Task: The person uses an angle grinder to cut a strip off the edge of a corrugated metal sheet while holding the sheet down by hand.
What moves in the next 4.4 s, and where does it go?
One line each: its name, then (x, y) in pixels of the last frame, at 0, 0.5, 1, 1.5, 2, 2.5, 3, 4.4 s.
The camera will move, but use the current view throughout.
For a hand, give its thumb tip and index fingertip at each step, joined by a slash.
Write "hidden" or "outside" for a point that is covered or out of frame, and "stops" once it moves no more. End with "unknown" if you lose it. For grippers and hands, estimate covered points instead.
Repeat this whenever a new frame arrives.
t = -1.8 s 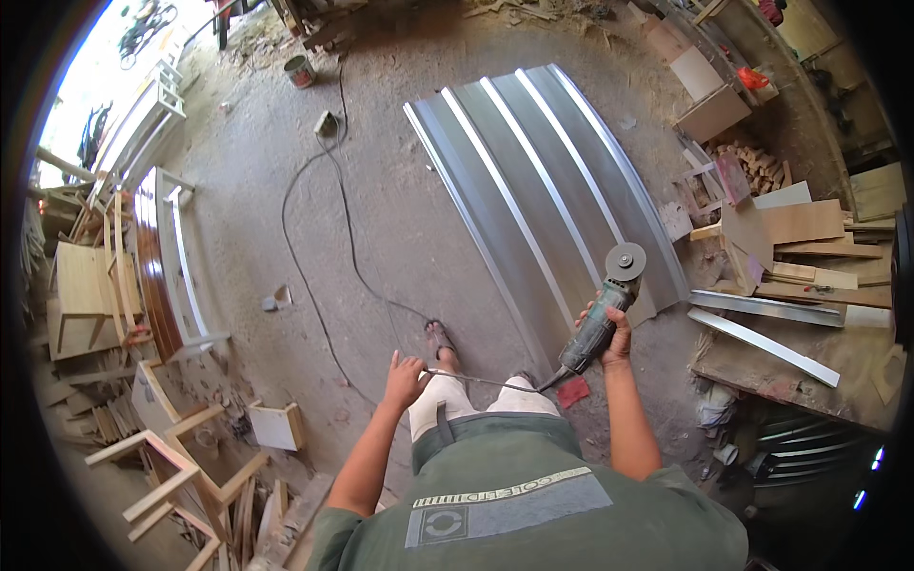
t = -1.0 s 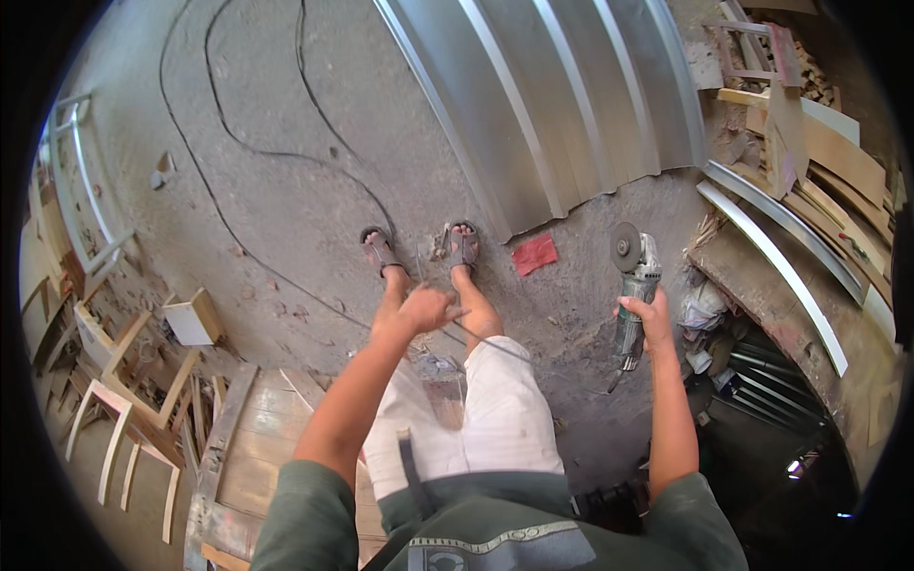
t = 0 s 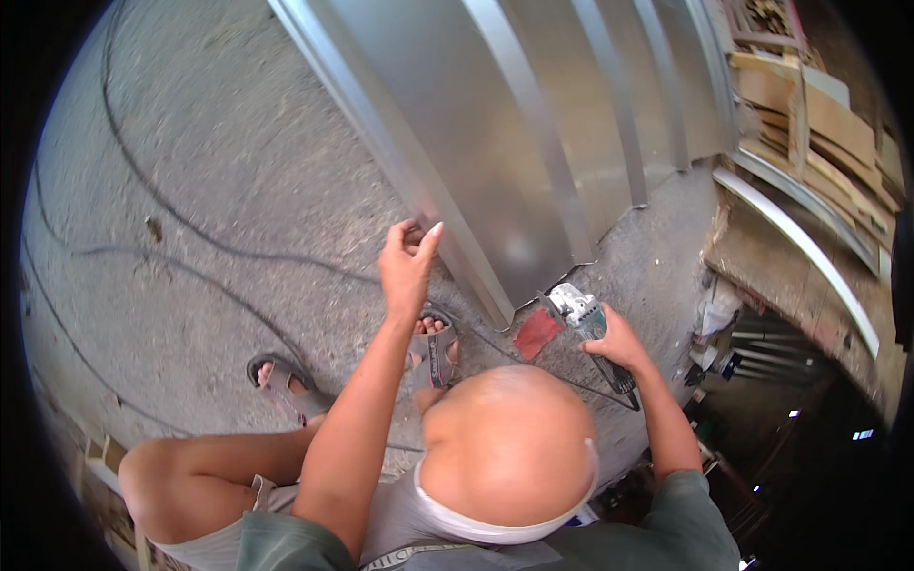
angle grinder: (590, 328) (573, 332) (567, 326) (563, 325) (562, 324) (560, 325) (561, 324) (556, 316)
corrugated metal sheet: (528, 121) (542, 139) (556, 144) (556, 137) (542, 128) (536, 121) (536, 116) (527, 99)
left hand: (437, 229)/(414, 225) (439, 218)/(427, 226) (436, 215)/(423, 227) stops
right hand: (581, 347)/(599, 303) (566, 355)/(580, 315) (561, 346)/(575, 308) (559, 347)/(572, 308) (558, 346)/(568, 312) (556, 345)/(568, 312) (555, 344)/(568, 311) (550, 336)/(562, 305)

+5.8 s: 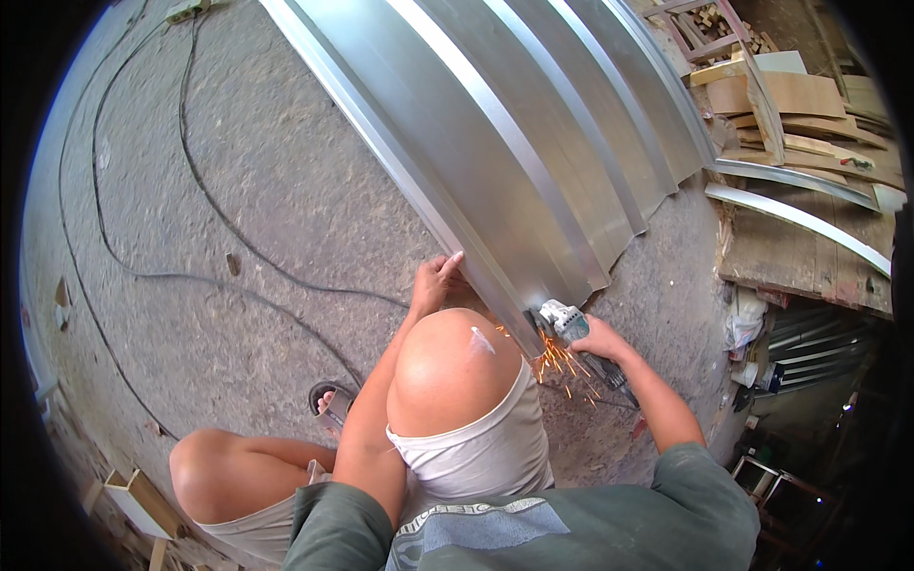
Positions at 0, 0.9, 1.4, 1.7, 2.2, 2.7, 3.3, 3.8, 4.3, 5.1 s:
angle grinder: (576, 331) (573, 325) (570, 317) (568, 313) (568, 313) (564, 308) (560, 303) (561, 299) (608, 296) (605, 293)
left hand: (458, 254)/(462, 269) (457, 253)/(467, 267) (457, 252)/(468, 266) (458, 252)/(469, 266) (456, 252)/(467, 266) (457, 252)/(468, 267) (458, 253)/(468, 267) (459, 253)/(470, 264) (470, 247)/(477, 258) (465, 231)/(460, 236)
right hand: (571, 349)/(578, 323) (567, 344)/(576, 318) (565, 336)/(573, 310) (563, 332)/(571, 305) (560, 333)/(571, 306) (558, 329)/(568, 302) (555, 324)/(566, 295) (555, 318)/(558, 293) (602, 302)/(600, 283) (596, 303)/(600, 278)

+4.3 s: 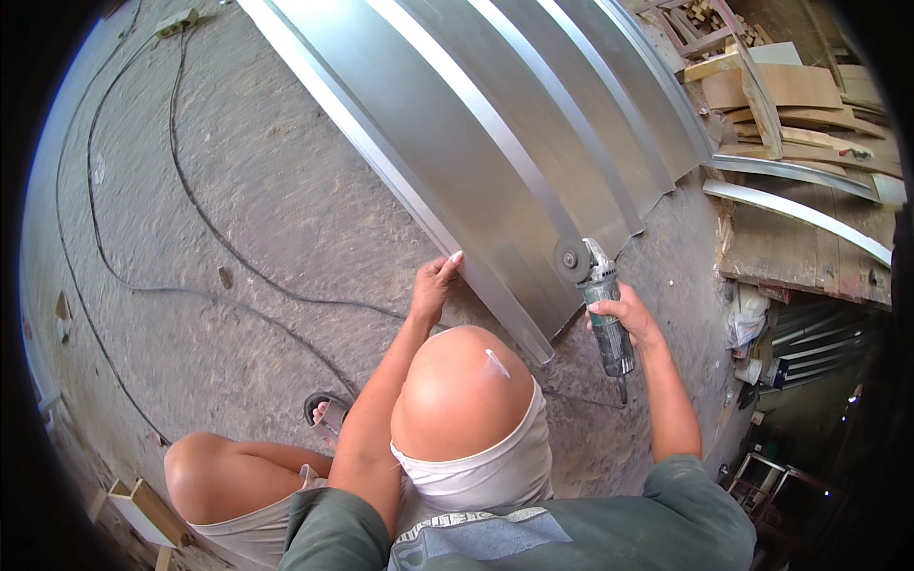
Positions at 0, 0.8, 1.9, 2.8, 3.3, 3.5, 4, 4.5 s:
angle grinder: (601, 300) (599, 296) (556, 287) (556, 282) (553, 277) (554, 275) (547, 269) (541, 263)
corrugated metal sheet: (500, 143) (501, 133) (514, 133) (511, 126) (509, 119) stops
left hand: (459, 254)/(466, 264) (453, 237)/(450, 242) (456, 237)/(454, 254) stops
right hand: (595, 306)/(593, 287) (589, 307)/(594, 281) (547, 304)/(553, 272) (551, 299)/(556, 270) (545, 297)/(552, 264) (547, 295)/(556, 261) (541, 290)/(552, 254) (535, 283)/(537, 253)

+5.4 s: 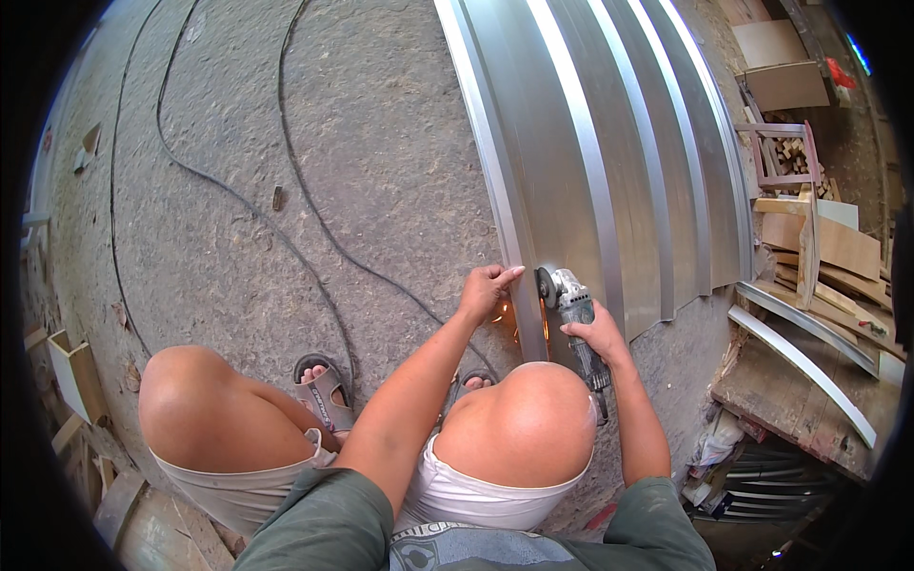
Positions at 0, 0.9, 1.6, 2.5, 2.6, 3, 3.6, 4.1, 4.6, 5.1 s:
angle grinder: (577, 313) (574, 299) (572, 288) (569, 273) (568, 270) (566, 261) (567, 247) (566, 237) (560, 223) (559, 214)
corrugated metal sheet: (606, 171) (604, 170) (605, 167) (604, 166) (604, 165) (602, 164) (602, 161) (602, 153) stops
right hand: (566, 328)/(574, 306) (563, 314)/(572, 293) (561, 300)/(569, 280) (557, 286)/(565, 265) (558, 284)/(566, 264) (555, 274)/(563, 257) (555, 258)/(563, 241) (553, 248)/(561, 234) (550, 236)/(557, 222) (547, 224)/(555, 212)

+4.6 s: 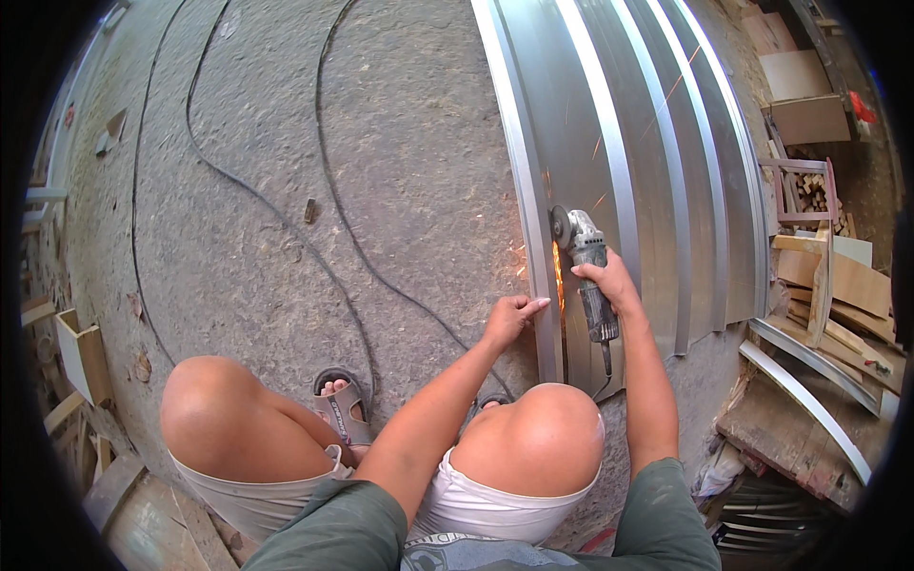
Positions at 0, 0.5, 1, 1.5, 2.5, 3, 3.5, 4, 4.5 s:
angle grinder: (588, 257) (588, 248) (587, 233) (586, 220) (581, 198) (580, 186) (579, 175) (575, 162) (624, 194)
corrugated metal sheet: (630, 188) (629, 187) (627, 181) (623, 179) (618, 172) (617, 165) (618, 163) (615, 160) (628, 153)
right hand: (578, 269)/(585, 254) (576, 258)/(584, 245) (574, 241)/(583, 228) (573, 227)/(582, 216) (570, 201)/(578, 194) (567, 189)/(576, 182) (566, 178)/(573, 175) (562, 163)/(570, 161) (618, 192)/(619, 191)

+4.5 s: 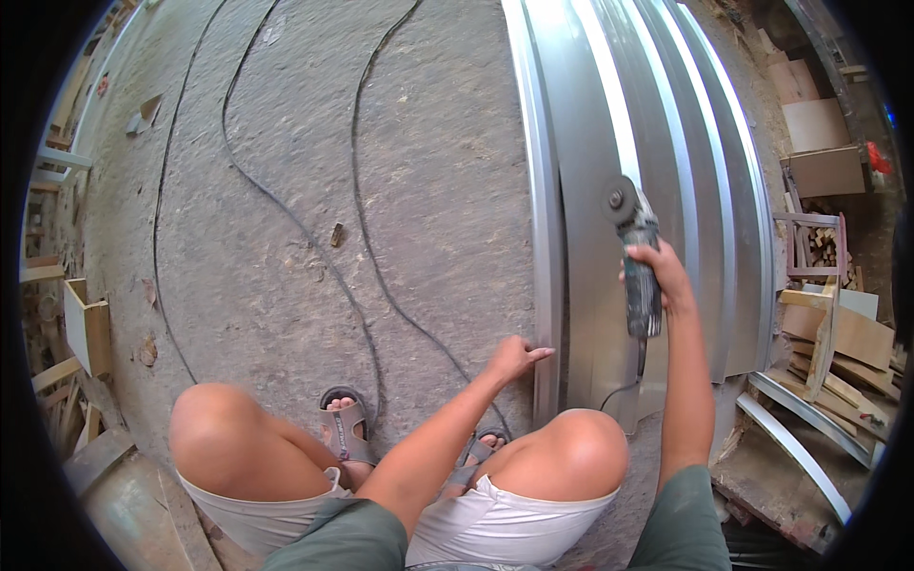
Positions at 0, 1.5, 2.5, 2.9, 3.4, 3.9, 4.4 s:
angle grinder: (638, 250) (743, 465) (783, 253) (695, 149) (649, 139) (620, 220) (605, 227)
corrugated metal sheet: (646, 211) (575, 0) (575, 0) (575, 0) (575, 0) (575, 0) (611, 77)
black grinder power cord: (394, 307) (434, 301) (484, 27) (295, 123) (358, 134) stops
cream power strip with black cable: hidden outside outside outside (308, 53) stops
left hand: (549, 353)/(532, 360) (570, 411)/(563, 400) outside unknown
right hand: (632, 249)/(634, 246) (764, 446)/(751, 450) (796, 226)/(785, 235) (708, 129)/(690, 138) (636, 131)/(642, 131) (609, 231)/(619, 224) (595, 238)/(606, 228)

